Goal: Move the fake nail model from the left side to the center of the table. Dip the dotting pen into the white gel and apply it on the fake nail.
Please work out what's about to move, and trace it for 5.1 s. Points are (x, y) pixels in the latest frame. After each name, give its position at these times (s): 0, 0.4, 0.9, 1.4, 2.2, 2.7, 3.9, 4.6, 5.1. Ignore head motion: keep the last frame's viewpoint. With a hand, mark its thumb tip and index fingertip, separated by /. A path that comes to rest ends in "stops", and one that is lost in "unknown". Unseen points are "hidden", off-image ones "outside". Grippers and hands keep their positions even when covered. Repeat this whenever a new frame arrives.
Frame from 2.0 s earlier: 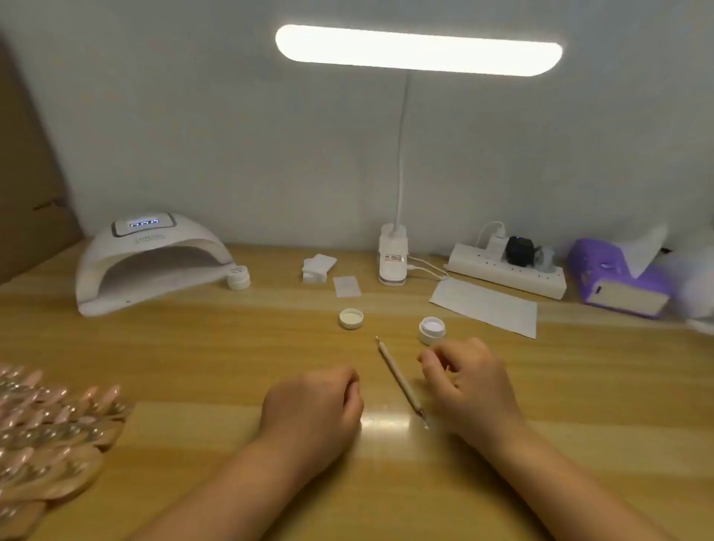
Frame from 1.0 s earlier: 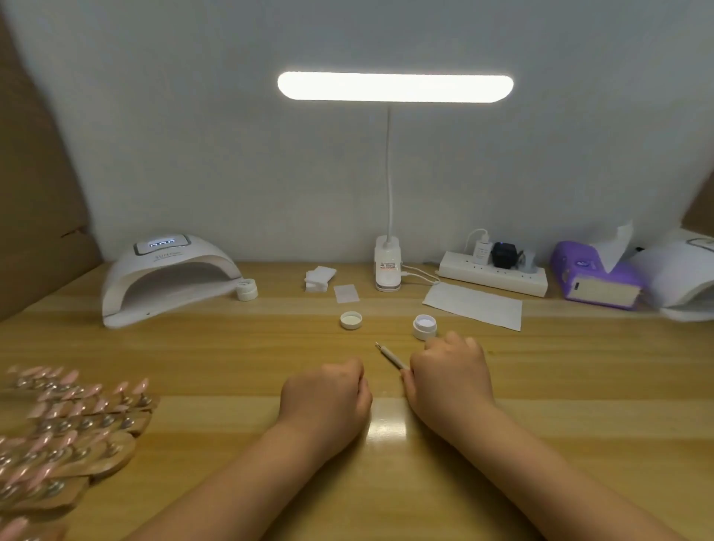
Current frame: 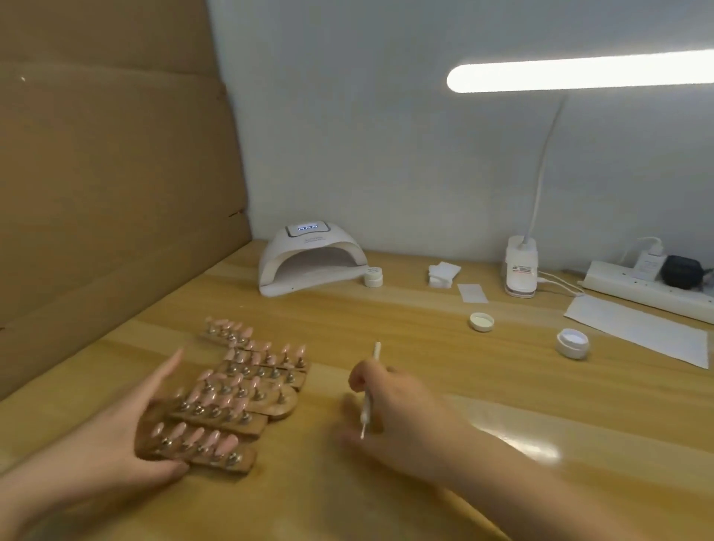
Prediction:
white dotting pen: (369, 393) (348, 370) (374, 362) (401, 366) (599, 377) (621, 351) (514, 345) (518, 326) (614, 320)
wooden holder with pink fake nails: (201, 452) (256, 416) (291, 363) (343, 364) (512, 370) (530, 375) (552, 372) stops
pink fake nail on a metal stand: (229, 450) (283, 412) (319, 356) (376, 358) (556, 368) (571, 372) (580, 370) stops
wooden holder with pink fake nails: (218, 415) (256, 394) (285, 347) (293, 346) stops
rounded wooden holder with pink fake nails: (245, 394) (267, 375) (297, 334) stops
wooden holder with pink fake nails: (266, 366) (281, 347) (304, 314) stops
wooden holder with pink fake nails: (229, 335) (232, 330) (236, 320) (250, 311) stops
left hand: (182, 492)/(185, 347) (244, 440)/(224, 318) (289, 372)/(235, 315) (313, 369)/(294, 346) (474, 361)/(458, 320) (490, 352)/(492, 330) (521, 348)/(514, 341) (535, 329)/(532, 319) (557, 362)/(533, 305)
right hand: (335, 428)/(348, 378) (298, 423)/(325, 352) (352, 382)/(354, 342) (376, 376)/(384, 347) (594, 398)/(585, 380) (604, 381)/(599, 312) (604, 351)/(624, 337) (535, 350)/(528, 326) (598, 325)/(611, 325)

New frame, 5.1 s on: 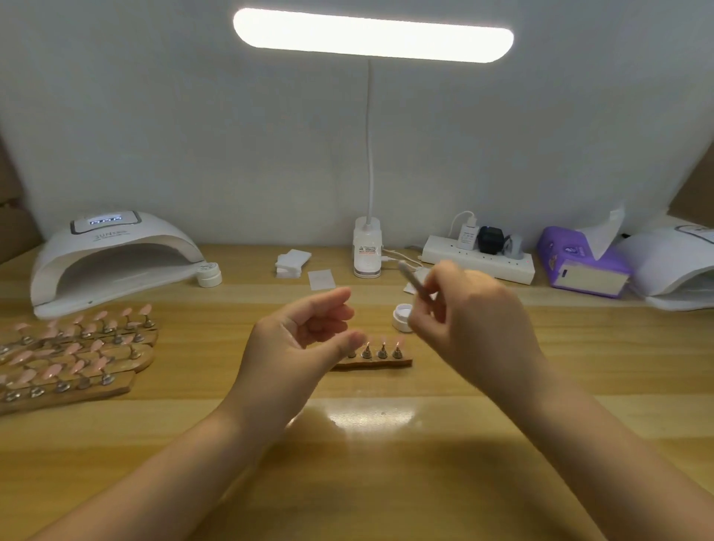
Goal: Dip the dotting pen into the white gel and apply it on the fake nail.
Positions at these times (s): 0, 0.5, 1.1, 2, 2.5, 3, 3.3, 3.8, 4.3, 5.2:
white dotting pen: (424, 292) (449, 288) (396, 293) (297, 288) (304, 292) (294, 300) (299, 303) (303, 280) (317, 276) (351, 271)
small white gel jar: (404, 317) (404, 317) (404, 317) (404, 317) (404, 317) (436, 308) (417, 318) (406, 312) (379, 329) (382, 323)
left hand: (367, 347)/(350, 288) (393, 408)/(325, 255) (380, 314)/(380, 280) (305, 279)/(312, 287) (314, 286)/(320, 292) (306, 291)/(312, 294) (308, 291)/(315, 294) (318, 271)/(323, 277) (338, 273)/(343, 280) (348, 274)/(365, 232)
right hand: (413, 299)/(424, 297) (423, 295)/(422, 277) (375, 301)/(378, 297) (398, 324)/(423, 275) (395, 328)/(428, 273) (427, 311)/(460, 275) (407, 325)/(434, 289) (392, 332)/(422, 280) (367, 355)/(397, 284) (368, 345)/(404, 281)

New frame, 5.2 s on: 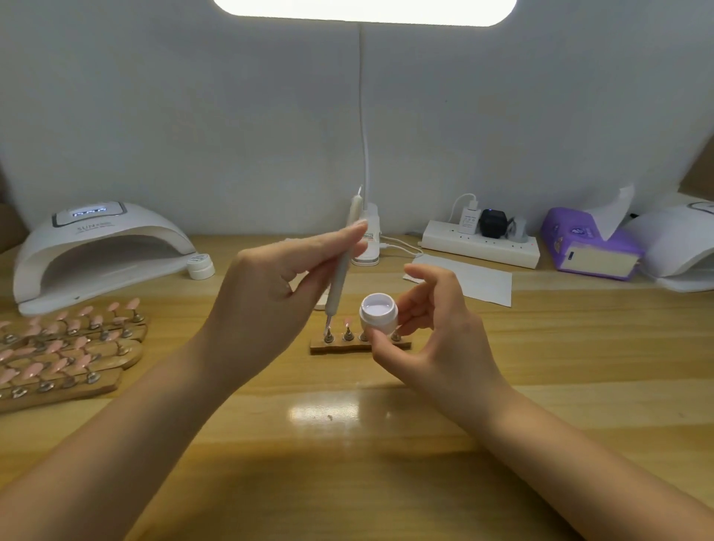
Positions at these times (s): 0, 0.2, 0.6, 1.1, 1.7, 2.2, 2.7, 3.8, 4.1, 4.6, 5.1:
white dotting pen: (344, 257) (322, 234) (299, 230) (311, 222) (325, 237) (314, 227) (300, 237) (308, 254) (293, 249) (279, 257) (296, 271)
small white gel jar: (378, 312) (384, 305) (387, 294) (381, 296) (377, 299) (378, 299) (383, 289) (384, 286) (408, 277) (437, 308) (440, 302)
left hand: (341, 261)/(358, 214) (305, 239)/(335, 197) (316, 229)/(283, 210) (342, 236)/(343, 221) (351, 249)/(352, 232) (344, 239)/(347, 225) (312, 228)/(315, 238) (317, 241)/(323, 252) (299, 233)/(306, 246) (287, 234)/(299, 253) (315, 265)/(320, 264)
right hand: (365, 335)/(402, 267) (367, 327)/(405, 261) (372, 314)/(412, 247) (364, 325)/(404, 241) (364, 329)/(399, 244) (365, 326)/(400, 246) (363, 317)/(408, 240) (370, 311)/(407, 242) (393, 300)/(427, 240) (428, 312)/(460, 270) (405, 331)/(421, 327)

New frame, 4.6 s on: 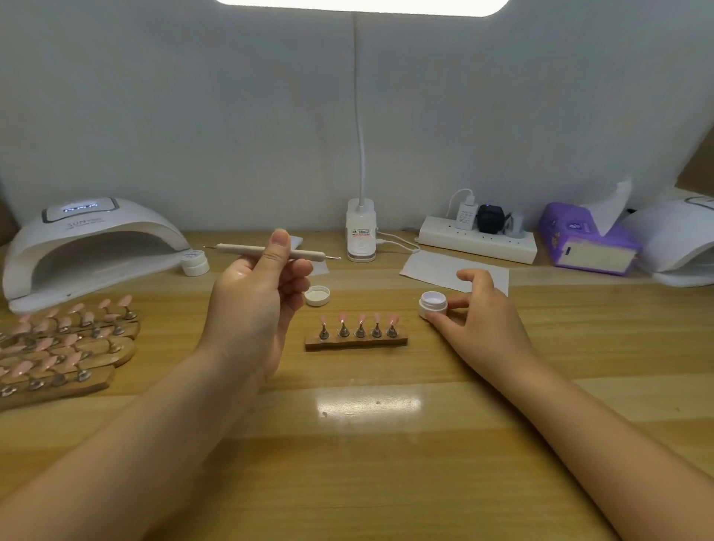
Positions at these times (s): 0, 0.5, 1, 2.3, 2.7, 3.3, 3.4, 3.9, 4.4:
white dotting pen: (272, 252) (290, 266) (309, 297) (313, 297) (317, 304) (320, 307) stops
left hand: (281, 228)/(293, 248) (308, 261)/(315, 260) (317, 284)/(329, 293) (336, 296)/(347, 293) (350, 304)/(355, 292) (353, 306)/(358, 294) stops
right hand: (425, 308)/(457, 266) (401, 327)/(418, 323) (390, 321)/(384, 322) (385, 315)/(385, 318) (384, 316)/(384, 316) stops

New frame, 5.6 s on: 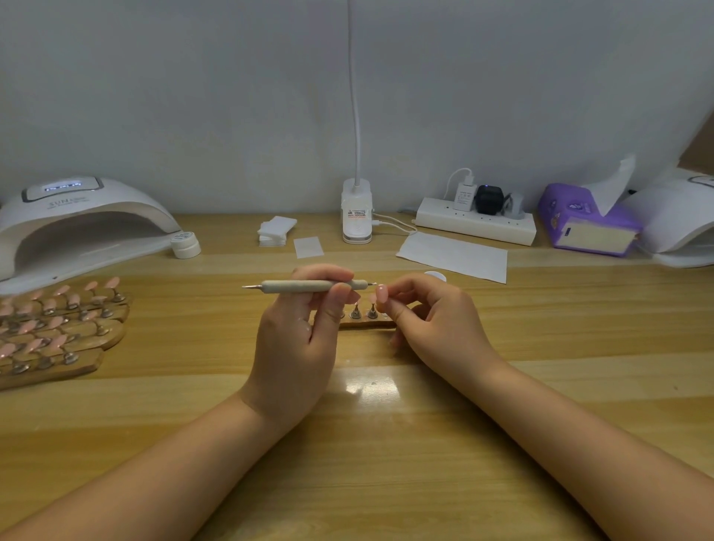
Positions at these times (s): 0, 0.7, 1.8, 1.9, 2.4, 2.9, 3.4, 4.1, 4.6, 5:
left hand: (342, 282)/(350, 270) (352, 290)/(360, 278) (350, 288)/(357, 280) (350, 289)/(357, 279) (353, 291)/(358, 280) (341, 284)/(352, 271) (340, 282)/(351, 267) (337, 281)/(350, 267) (343, 282)/(354, 267) (343, 283)/(356, 269)
right hand: (379, 295)/(376, 296) (378, 300)/(377, 298) (379, 299)/(375, 297) (379, 298)/(375, 298) (378, 300)/(375, 297) (380, 297)/(376, 297) (387, 289)/(384, 287) (387, 289)/(388, 300) (385, 304)/(382, 302) (426, 284)/(460, 244)

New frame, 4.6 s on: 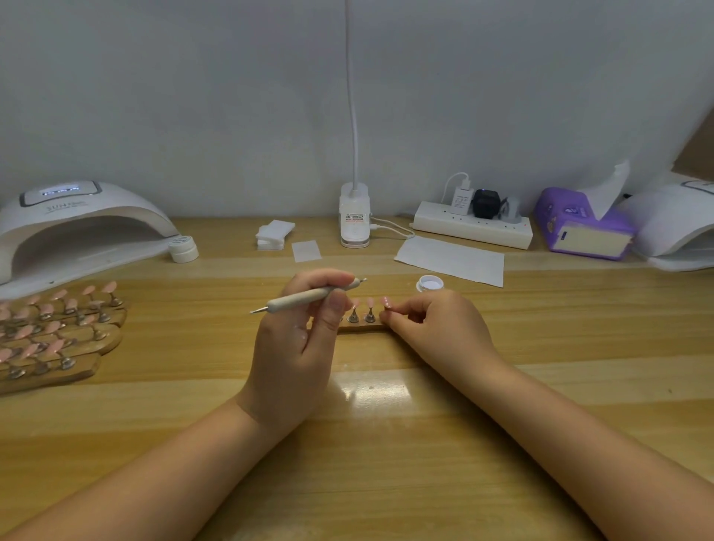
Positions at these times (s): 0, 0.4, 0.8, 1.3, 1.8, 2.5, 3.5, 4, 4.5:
white dotting pen: (309, 296) (309, 294) (311, 295) (296, 258) (310, 261) (300, 252) (287, 263) (278, 258) (268, 271)
small white gel jar: (430, 286) (430, 286) (427, 288) (383, 294) (372, 303) (370, 302) (373, 293) (428, 285) (425, 291)
left hand: (341, 287)/(351, 272) (340, 287)/(354, 273) (345, 286)/(355, 272) (329, 261)/(342, 260) (341, 270)/(346, 267) (336, 254)/(341, 259) (304, 250)/(324, 264) (298, 251)/(320, 248) (299, 261)/(314, 251)
right hand: (383, 307)/(380, 306) (424, 288)/(457, 248) (416, 292)/(446, 247) (372, 317)/(390, 252) (362, 326)/(376, 260) (362, 324)/(378, 262) (363, 316)/(392, 268) (416, 287)/(449, 259) (416, 291)/(424, 279)

